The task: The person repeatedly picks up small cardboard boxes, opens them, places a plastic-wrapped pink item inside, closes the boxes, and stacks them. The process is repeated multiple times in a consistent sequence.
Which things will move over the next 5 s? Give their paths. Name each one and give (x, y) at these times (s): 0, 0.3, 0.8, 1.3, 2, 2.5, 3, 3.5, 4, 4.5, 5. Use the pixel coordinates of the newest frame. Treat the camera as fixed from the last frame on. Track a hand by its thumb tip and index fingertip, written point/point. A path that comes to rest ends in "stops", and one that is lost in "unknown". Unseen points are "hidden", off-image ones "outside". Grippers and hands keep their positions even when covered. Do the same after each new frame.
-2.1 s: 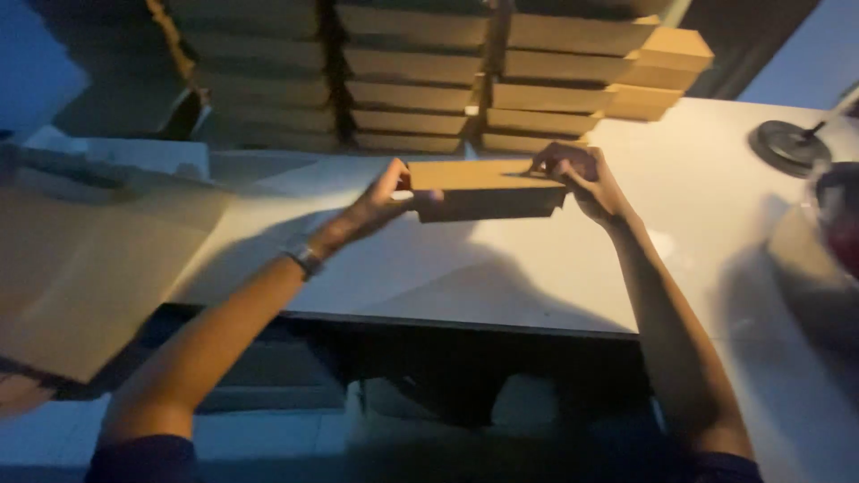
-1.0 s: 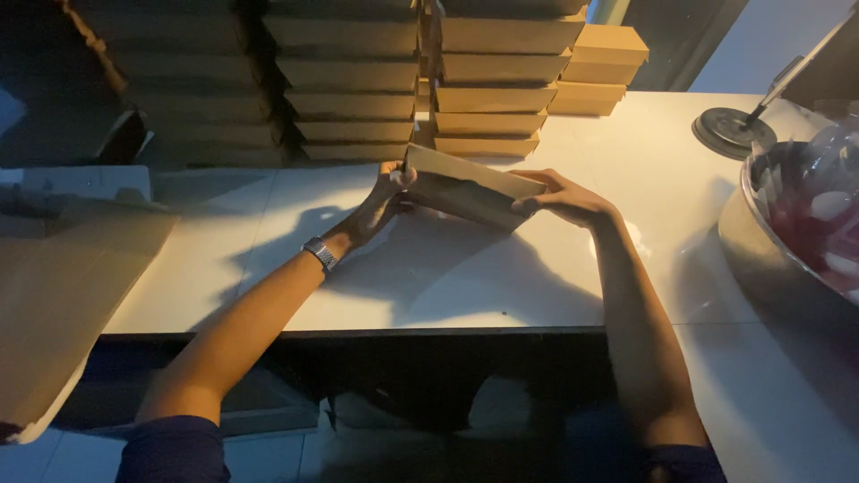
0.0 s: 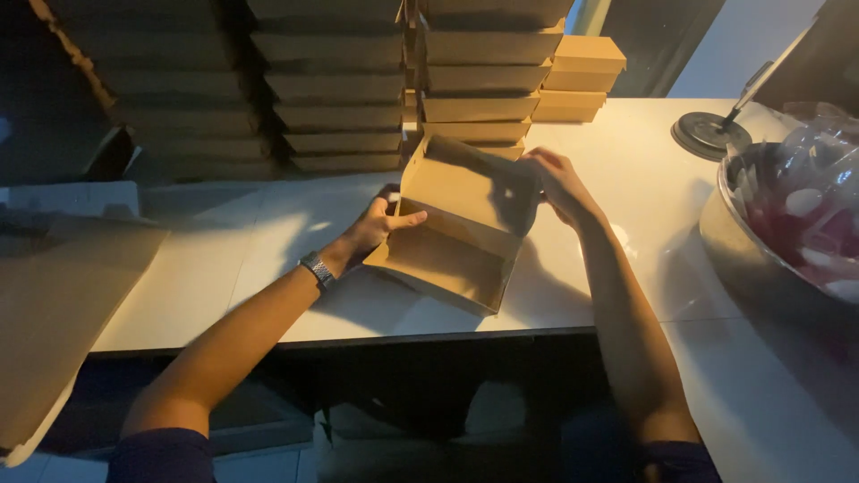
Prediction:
brown cardboard box: (456, 224) (454, 242) (465, 233) (470, 227) stops
plastic packet with pink item and spoon: hidden hidden hidden hidden (793, 106) (579, 128) (472, 169) (478, 182) (471, 171) (475, 164) (492, 171)
left hand: (429, 217)/(421, 188) (421, 213)/(424, 188) (424, 214)/(415, 195) (428, 214)/(415, 197) (431, 213)/(422, 189) (444, 205)/(440, 176) (474, 218)/(466, 180) (469, 201)/(465, 176) (437, 195)/(453, 169) (460, 205)/(462, 159) (462, 214)/(463, 192)
right hand: (525, 161)/(519, 161) (509, 185)/(511, 193) (520, 146)/(521, 170) (660, 155)/(714, 160) outside/(839, 56) (641, 60)/(644, 52) (513, 127)/(512, 112) (516, 182)/(507, 168) (507, 170)/(508, 167) (517, 156)/(513, 155) (520, 153)/(525, 157)

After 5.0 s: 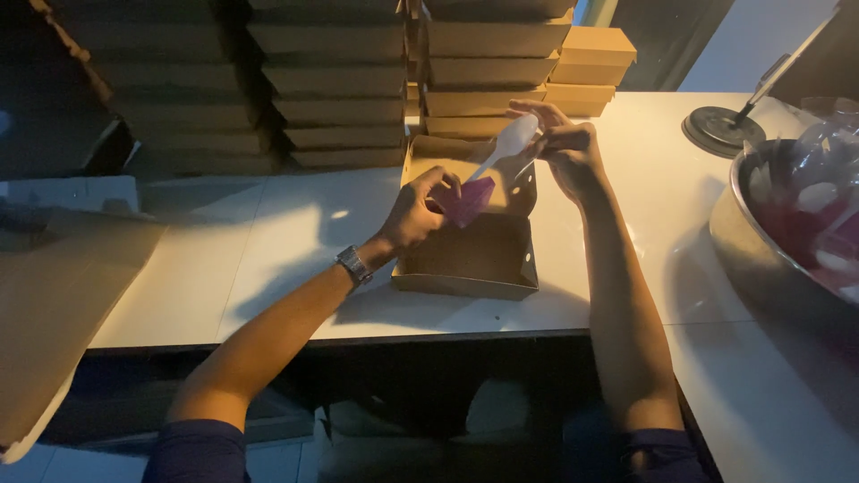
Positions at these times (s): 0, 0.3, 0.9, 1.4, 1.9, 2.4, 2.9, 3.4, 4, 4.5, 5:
brown cardboard box: (467, 235) (467, 235) (467, 235) (467, 235) (465, 218) (455, 203) (453, 201) (448, 190) (448, 181) (445, 190) (438, 204)
plastic packet with pink item and spoon: (490, 172) (493, 191) (483, 164) (489, 179) (482, 216) (442, 245) (442, 245) (442, 245) (442, 245) (442, 245) hidden
left hand: (460, 215)/(461, 193) (464, 239)/(467, 216) (467, 190)/(462, 182) (411, 148)/(401, 143) (423, 172)/(397, 161) (400, 156)/(381, 150) (391, 152)/(378, 141) (391, 159)/(367, 166) (393, 173)/(384, 143) (382, 178)/(380, 165) (368, 178)/(385, 164)
right hand: (520, 153)/(524, 157) (518, 176)/(516, 174) (525, 139)/(528, 108) (527, 141)/(527, 129) (498, 210)/(485, 200) (474, 238)/(459, 235) (561, 112)/(552, 147) (502, 154)/(503, 151) (502, 173)/(499, 157) (506, 179)/(500, 159) (500, 203)/(490, 170)

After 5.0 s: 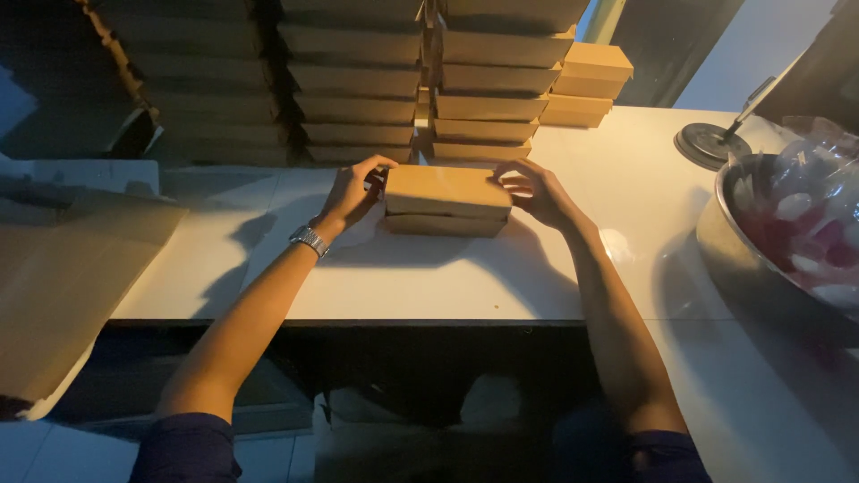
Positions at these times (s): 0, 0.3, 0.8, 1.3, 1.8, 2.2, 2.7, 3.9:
brown cardboard box: (447, 200) (446, 200) (455, 179) (455, 179) (435, 154) (431, 151) (431, 154) (464, 190)
left hand: (380, 175)/(397, 163) (396, 176)/(397, 172) (431, 205)/(443, 166) (431, 208)/(445, 160) (433, 210)/(437, 178) (427, 202)/(447, 194) (430, 202)/(446, 195) (439, 235)/(449, 200)
right hand: (503, 204)/(495, 173) (497, 238)/(486, 166) (498, 176)/(511, 127) (497, 175)/(506, 138) (451, 235)/(458, 149) (435, 221)/(434, 169) (437, 211)/(437, 179) (490, 191)/(510, 121)

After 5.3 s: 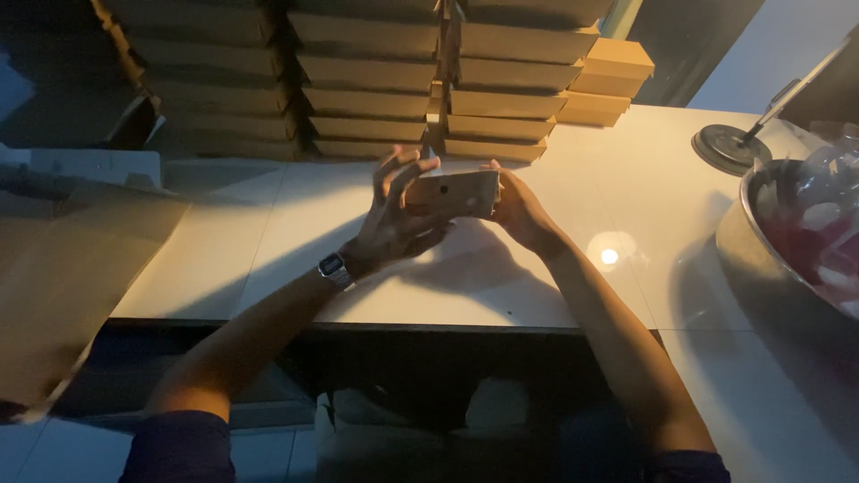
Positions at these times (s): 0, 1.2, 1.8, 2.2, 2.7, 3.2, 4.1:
brown cardboard box: (451, 195) (457, 193) (452, 186) (412, 129) (450, 176) (467, 166) (475, 191)
left hand: (453, 222)/(459, 211) (443, 216)/(432, 175) (435, 206)/(419, 163) (355, 140)/(348, 118) (429, 178)/(389, 118) (431, 189)/(418, 154) (432, 210)/(440, 200)
right hand: (498, 165)/(481, 166) (511, 181)/(497, 166) (525, 190)/(485, 162) (473, 194)/(507, 130) (486, 185)/(516, 136) (476, 188)/(522, 133) (466, 206)/(497, 157)

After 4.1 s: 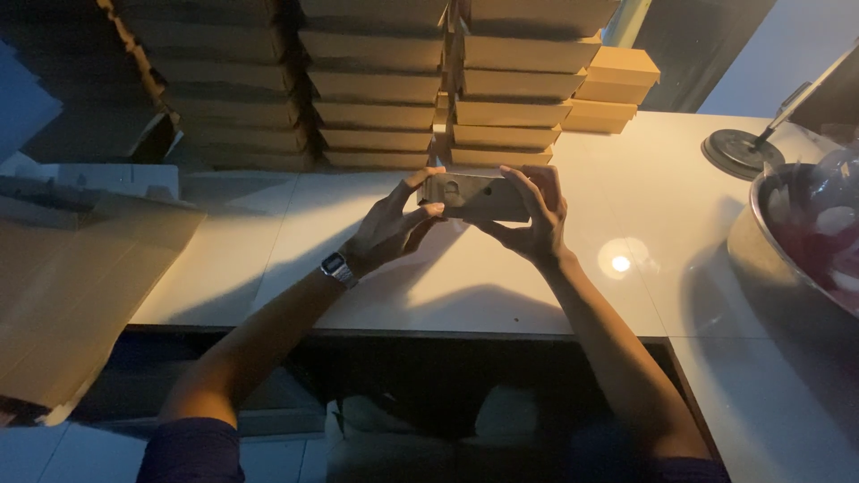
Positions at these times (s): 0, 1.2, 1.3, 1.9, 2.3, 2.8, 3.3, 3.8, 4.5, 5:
brown cardboard box: (481, 196) (450, 206) (454, 203) (476, 162) (450, 147) (492, 146) outside outside outside hidden
left hand: (439, 216)/(447, 206) (426, 172)/(408, 143) (427, 173)/(406, 143) (424, 191)/(434, 164) (407, 179)/(430, 171) (415, 184)/(383, 167) (441, 219)/(443, 182) (441, 223)/(446, 193) (440, 224)/(444, 199) (366, 242)/(358, 218)
right hand: (472, 211)/(502, 163) (490, 188)/(499, 146) (492, 186)/(503, 143) (544, 207)/(553, 127) (494, 205)/(525, 128) (556, 189)/(559, 137) outside outside outside (345, 227)/(339, 199)

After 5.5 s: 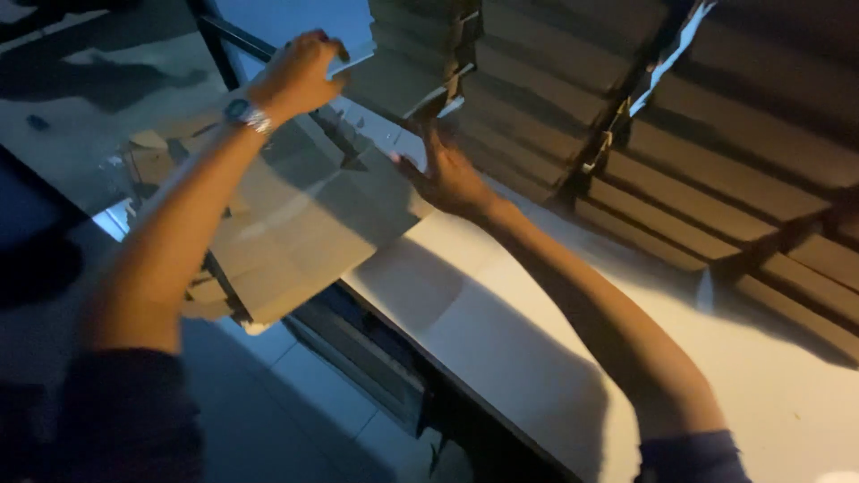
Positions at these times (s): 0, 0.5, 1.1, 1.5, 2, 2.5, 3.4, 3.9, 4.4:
brown cardboard box: (400, 87) (389, 84) (418, 147) (702, 351) (772, 353) outside (771, 428) (811, 439) (804, 434)
left hand: (348, 83)/(341, 60) (349, 76)/(343, 64) (363, 107)/(373, 104) (602, 325)/(625, 273) (748, 328)/(710, 292) (810, 362)/(824, 377) (719, 387)/(769, 370) (782, 417)/(791, 396) (764, 413)/(784, 398)
right hand: (399, 157)/(411, 118) (379, 103)/(401, 95) (446, 244)/(453, 215) (766, 432)/(822, 418) (847, 442)/outside outside outside outside outside

